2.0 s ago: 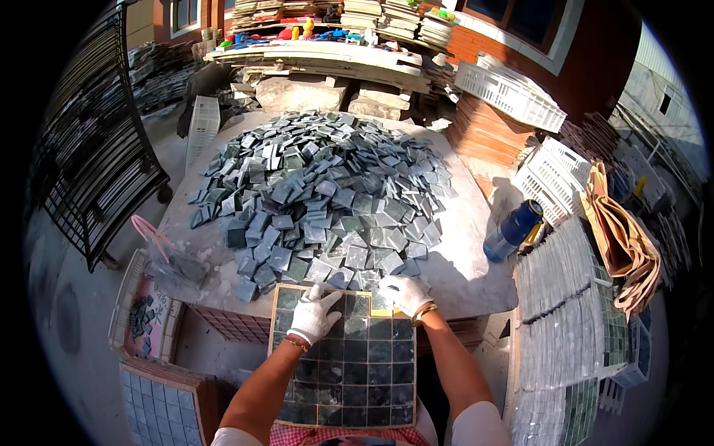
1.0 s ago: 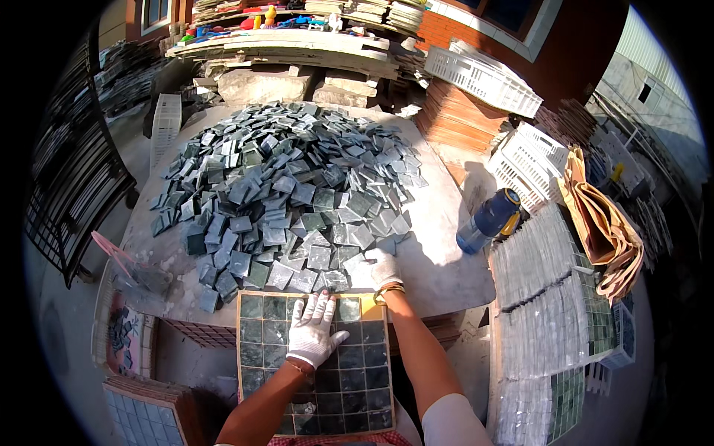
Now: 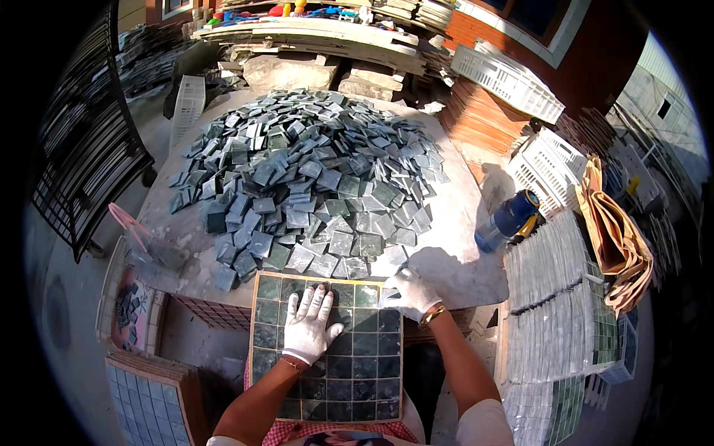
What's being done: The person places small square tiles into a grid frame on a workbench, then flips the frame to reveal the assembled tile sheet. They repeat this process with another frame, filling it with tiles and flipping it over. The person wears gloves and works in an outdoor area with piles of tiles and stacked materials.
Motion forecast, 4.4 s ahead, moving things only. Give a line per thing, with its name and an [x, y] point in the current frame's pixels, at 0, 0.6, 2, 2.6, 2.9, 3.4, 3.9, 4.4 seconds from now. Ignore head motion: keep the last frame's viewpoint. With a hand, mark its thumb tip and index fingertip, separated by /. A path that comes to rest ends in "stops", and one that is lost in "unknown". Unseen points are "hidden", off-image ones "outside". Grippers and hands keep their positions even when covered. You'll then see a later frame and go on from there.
small green square tile: [366, 295] [366, 295] [409, 274] [417, 274] [477, 273] stops
small green square tile: hidden hidden [395, 255] [395, 255] [395, 255] [390, 242] [368, 293] hidden
left hand: [341, 325]/[328, 293] [346, 364]/[336, 331] [348, 360]/[339, 330] [348, 360]/[340, 330] [350, 360]/[342, 331] [353, 361]/[345, 332] [352, 360]/[345, 332] [350, 366]/[343, 336]
right hand: [384, 297]/[388, 281] [385, 310]/[386, 299] [416, 266]/[415, 261] [415, 276]/[422, 266] [485, 269]/[493, 265] [363, 247]/[382, 232] [369, 288]/[369, 279] [339, 299]/[365, 269]

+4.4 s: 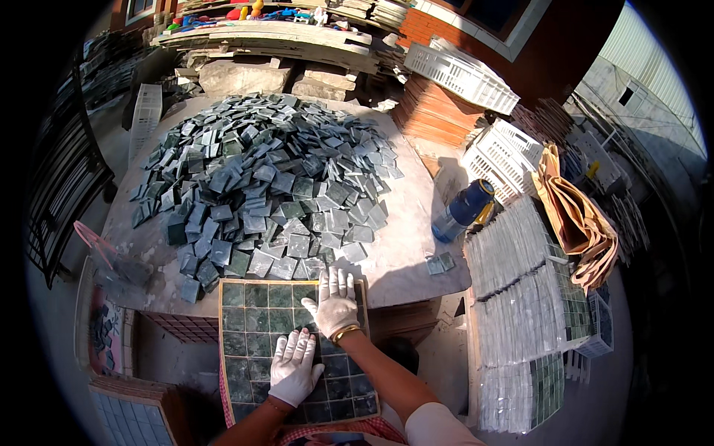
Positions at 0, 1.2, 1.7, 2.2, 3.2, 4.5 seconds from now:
left hand: [321, 367]/[311, 337] [255, 373]/[221, 341] [204, 360]/[200, 349] [306, 321]/[299, 286] [260, 323]/[241, 292] [295, 416]/[268, 380]
right hand: [303, 301]/[326, 270] [292, 351]/[297, 319] [209, 375]/[201, 341] [322, 312]/[334, 282] [305, 332]/[323, 300] [375, 371]/[380, 355]

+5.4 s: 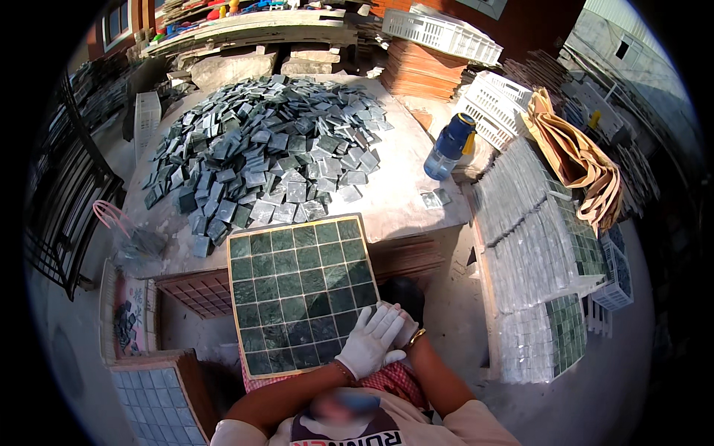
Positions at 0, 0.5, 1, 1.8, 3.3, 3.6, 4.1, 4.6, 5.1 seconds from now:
yellow grid frame: [302, 295] [304, 296] [293, 295] [307, 290] [297, 288] [297, 288] [294, 288] [286, 292] [286, 292]
small green square tile: [286, 262] [286, 262] [286, 262] [286, 262] [286, 262] [286, 262] [288, 265] [293, 270] [285, 302]
left hand: [402, 355]/[401, 317] [265, 361]/[245, 332] [320, 368]/[309, 336] [314, 275]/[300, 246] [243, 307]/[224, 292] [227, 327]/[213, 317] [280, 325]/[275, 307] [285, 321]/[271, 300] [289, 307]/[284, 303]
right hand: [377, 312]/[370, 302] [385, 308]/[373, 305] [357, 297]/[361, 271] [347, 258]/[353, 235] [284, 315]/[273, 285] [316, 282]/[307, 268] [289, 260]/[291, 251] [303, 264]/[301, 251] [301, 306]/[298, 289]

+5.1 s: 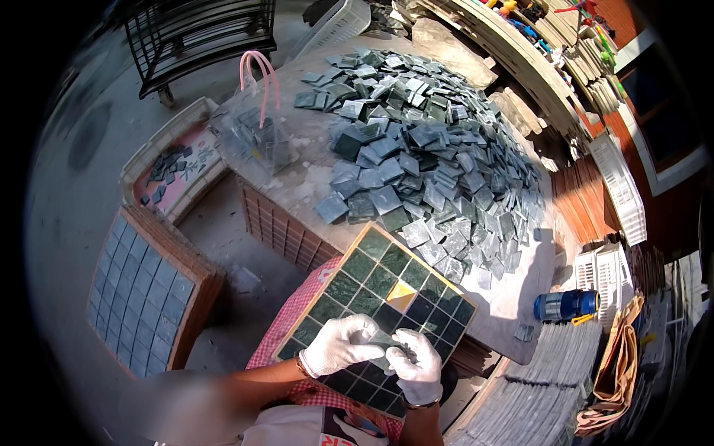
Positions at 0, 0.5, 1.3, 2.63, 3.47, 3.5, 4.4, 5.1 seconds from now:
small green square tile: [382, 341] [401, 322] [398, 295] [392, 289] stops
left hand: [383, 348]/[377, 338] [355, 317]/[359, 321] [352, 333]/[353, 324] [401, 368]/[421, 338] [251, 270]/[249, 253] [251, 268]/[248, 250] [309, 289]/[307, 271] [303, 256]/[305, 236]
right hand: [389, 351]/[395, 333] [408, 325]/[417, 309] [398, 302]/[400, 301] [477, 354]/[487, 348] [269, 365]/[265, 329] [276, 363]/[276, 328] [463, 379]/[471, 373] [454, 375]/[459, 368]

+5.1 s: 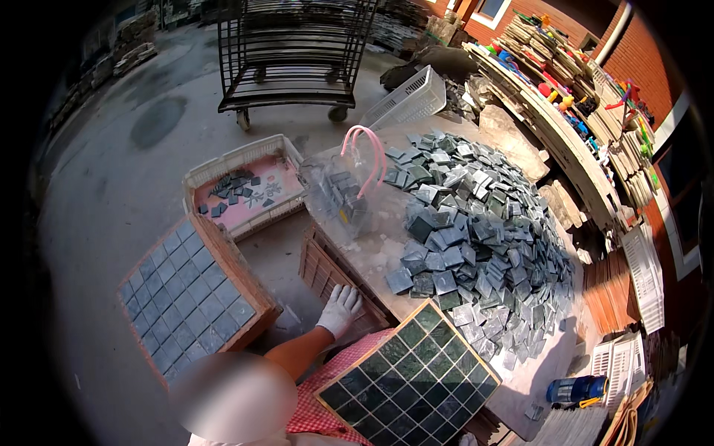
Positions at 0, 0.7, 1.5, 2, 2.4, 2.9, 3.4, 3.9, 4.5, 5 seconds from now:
yellow grid frame: [408, 379] [408, 379] [408, 379] [408, 379] [408, 379] [408, 379] hidden hidden [513, 337] [412, 395]
orange backing board: [335, 282] [343, 287] [302, 278] [434, 378] [453, 398] [458, 384] [417, 390] [415, 391] [487, 382] outside
left hand: [353, 311]/[359, 295] [345, 308]/[351, 299] [270, 252]/[272, 252] [293, 422]/[307, 363] [365, 376]/[357, 376] [344, 331]/[380, 348] [339, 375]/[330, 373] [368, 339]/[367, 339] [409, 351]/[417, 338] [373, 358]/[396, 355]
right hand: [461, 442]/[467, 436] [459, 439]/[460, 437] [394, 394]/[355, 382] [420, 429]/[414, 400] [489, 439]/[476, 418] [463, 439]/[468, 420] [443, 427]/[433, 432] [456, 416]/[444, 412] [492, 422]/[498, 413] [459, 416]/[464, 408]

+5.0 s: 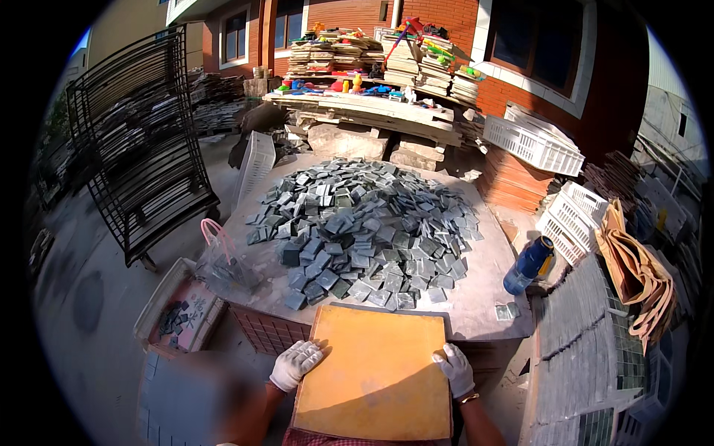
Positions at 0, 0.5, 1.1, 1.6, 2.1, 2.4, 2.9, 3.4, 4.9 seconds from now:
yellow grid frame: [376, 374] [373, 366] [383, 365] [353, 372] [367, 366] [378, 367] [370, 354] [316, 251] [346, 226]
orange backing board: [371, 436] hidden hidden hidden hidden hidden hidden [368, 359] [370, 372]
left hand: [317, 364]/[328, 351] [349, 313]/[350, 303] [352, 350]/[350, 328] [334, 401]/[333, 387] [317, 415]/[304, 394] [305, 409]/[298, 391] [321, 412]/[315, 393] [256, 328]/[251, 318] [362, 335]/[365, 307]
right hand: [439, 363]/[435, 355] [424, 317]/[425, 313] [446, 334]/[450, 317] [453, 402]/[453, 390] [473, 401]/[454, 393] [494, 403]/[479, 393] [463, 414]/[448, 379] [444, 368]/[435, 338] [404, 334]/[427, 310]

